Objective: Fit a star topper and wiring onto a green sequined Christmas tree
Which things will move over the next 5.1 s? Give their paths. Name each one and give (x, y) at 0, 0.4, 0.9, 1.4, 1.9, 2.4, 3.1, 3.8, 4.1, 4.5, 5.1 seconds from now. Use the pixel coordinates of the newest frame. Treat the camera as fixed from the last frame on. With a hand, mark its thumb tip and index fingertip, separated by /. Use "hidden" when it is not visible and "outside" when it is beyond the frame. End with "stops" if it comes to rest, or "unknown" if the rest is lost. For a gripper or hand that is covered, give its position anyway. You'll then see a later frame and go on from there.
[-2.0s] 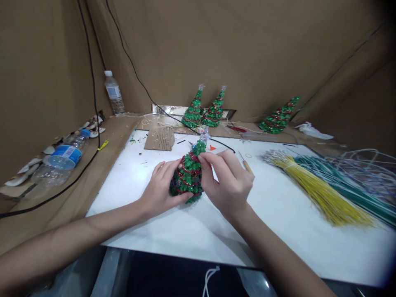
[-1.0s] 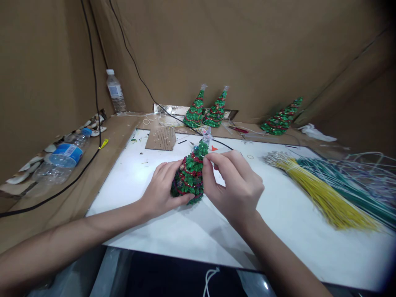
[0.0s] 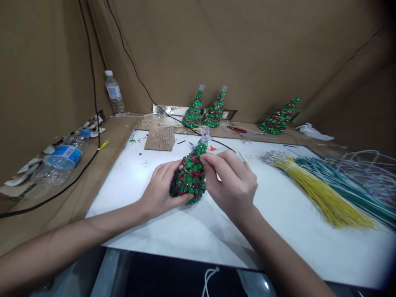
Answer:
thin green and white wire: hidden hidden (222, 168) (225, 169) hidden hidden hidden hidden hidden (214, 165) (220, 172)
left hand: (191, 194)/(185, 161) (192, 194)/(184, 162) (191, 195)/(183, 164) (192, 197)/(182, 165) (192, 197)/(182, 167) (191, 197)/(181, 165) (191, 196)/(182, 165) (190, 195)/(184, 165) (189, 194)/(183, 164) (189, 191)/(181, 162) (185, 187)/(181, 161)
right hand: (209, 158)/(200, 159) (212, 159)/(209, 161) (213, 162)/(210, 164) (215, 161)/(212, 162) (213, 164)/(210, 163) (211, 166)/(209, 164) (210, 167)/(205, 166) (212, 165)/(209, 168) (211, 167)/(210, 169) (213, 166)/(212, 167) (214, 165)/(212, 172)

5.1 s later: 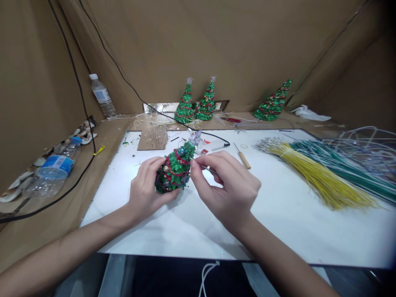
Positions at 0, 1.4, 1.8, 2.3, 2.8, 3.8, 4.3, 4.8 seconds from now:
thin green and white wire: (204, 167) (213, 174) (214, 175) (215, 174) (258, 202) (261, 205) (217, 172) (217, 170)
left hand: (177, 185)/(168, 160) (172, 179)/(165, 157) (173, 179)/(166, 158) (174, 182)/(166, 157) (178, 186)/(168, 159) stops
right hand: (198, 161)/(195, 168) (195, 160)/(195, 170) (196, 159)/(196, 171) (195, 163)/(194, 164) (201, 163)/(189, 157) (199, 158)/(198, 165) stops

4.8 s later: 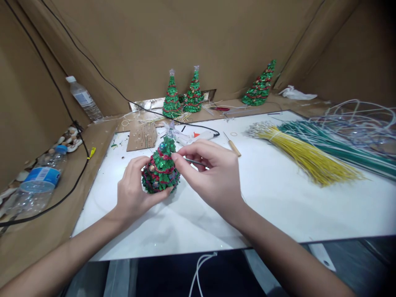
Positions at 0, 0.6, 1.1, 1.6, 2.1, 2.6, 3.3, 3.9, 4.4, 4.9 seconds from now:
green sequined Christmas tree with star topper: (162, 166) (162, 166) (162, 164) (155, 162) (155, 158) stops
thin green and white wire: (198, 163) (192, 161) (174, 154) (185, 163) (232, 182) (231, 181) (232, 183) stops
left hand: (168, 185)/(152, 159) (167, 185)/(151, 160) (167, 184)/(152, 158) (162, 180)/(144, 153) (153, 182)/(157, 182) (152, 181)/(157, 182) (153, 181)/(156, 178) (155, 181)/(158, 182) (156, 178)/(156, 181) (157, 179)/(159, 175)
right hand: (177, 154)/(176, 160) (183, 156)/(175, 154) (184, 155)/(178, 160) (176, 163)/(172, 168) (164, 180)/(163, 186) (163, 183)/(160, 186) (166, 180)/(163, 186) (164, 178)/(161, 185) (163, 176)/(160, 185) (166, 176)/(164, 183)

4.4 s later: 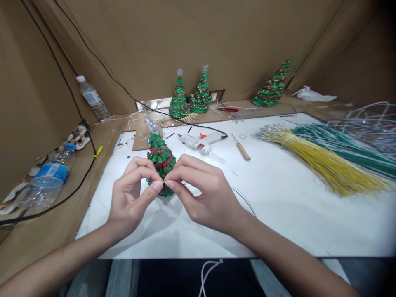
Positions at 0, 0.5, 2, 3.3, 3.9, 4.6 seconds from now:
green sequined Christmas tree with star topper: (161, 159) (161, 159) (161, 159) (161, 159) (163, 164) (156, 168)
thin green and white wire: (238, 191) (239, 190) (239, 187) (239, 186) (257, 185) (231, 232)
left hand: (162, 180)/(162, 184) (163, 181)/(166, 178) (159, 181)/(163, 184) (160, 178)/(164, 182) (160, 163)/(167, 134) (156, 130)/(155, 137)
right hand: (170, 179)/(167, 188) (173, 179)/(170, 186) (170, 181)/(168, 187) (173, 178)/(169, 183) (189, 158)/(185, 164) (170, 147)/(170, 153)

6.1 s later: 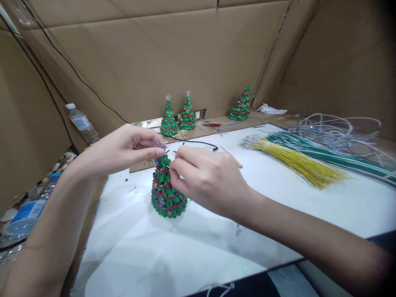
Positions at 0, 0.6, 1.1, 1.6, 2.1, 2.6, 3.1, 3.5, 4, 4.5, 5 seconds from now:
thin green and white wire: (238, 227) (236, 224) (228, 212) (229, 210) (229, 217) (226, 219) (224, 220) (218, 223) (216, 227) (221, 224) (218, 224)
right hand: (178, 163)/(180, 172) (177, 162)/(179, 170) (174, 162)/(177, 169) (173, 164)/(175, 167) (173, 162)/(174, 168) (172, 164)/(172, 170) (171, 164)/(169, 167) (175, 166)/(173, 175) (171, 166)/(170, 172) (177, 168)/(175, 172) (177, 165)/(165, 161)

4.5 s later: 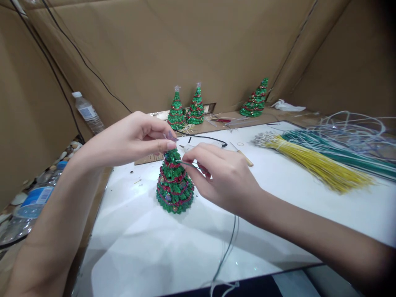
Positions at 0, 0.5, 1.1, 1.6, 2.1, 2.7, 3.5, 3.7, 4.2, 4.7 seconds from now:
thin green and white wire: (235, 225) (235, 225) (229, 223) (232, 223) (233, 223) (229, 221) (229, 223) (228, 224) (231, 225) (221, 221)
right hand: (188, 162)/(185, 166) (189, 159)/(177, 154) (186, 158)/(182, 155) (183, 160)/(183, 167) (184, 160)/(184, 169) (184, 161)/(183, 169) (184, 160)/(183, 170) (183, 160)/(183, 170) (187, 160)/(184, 167) (183, 161)/(182, 167)

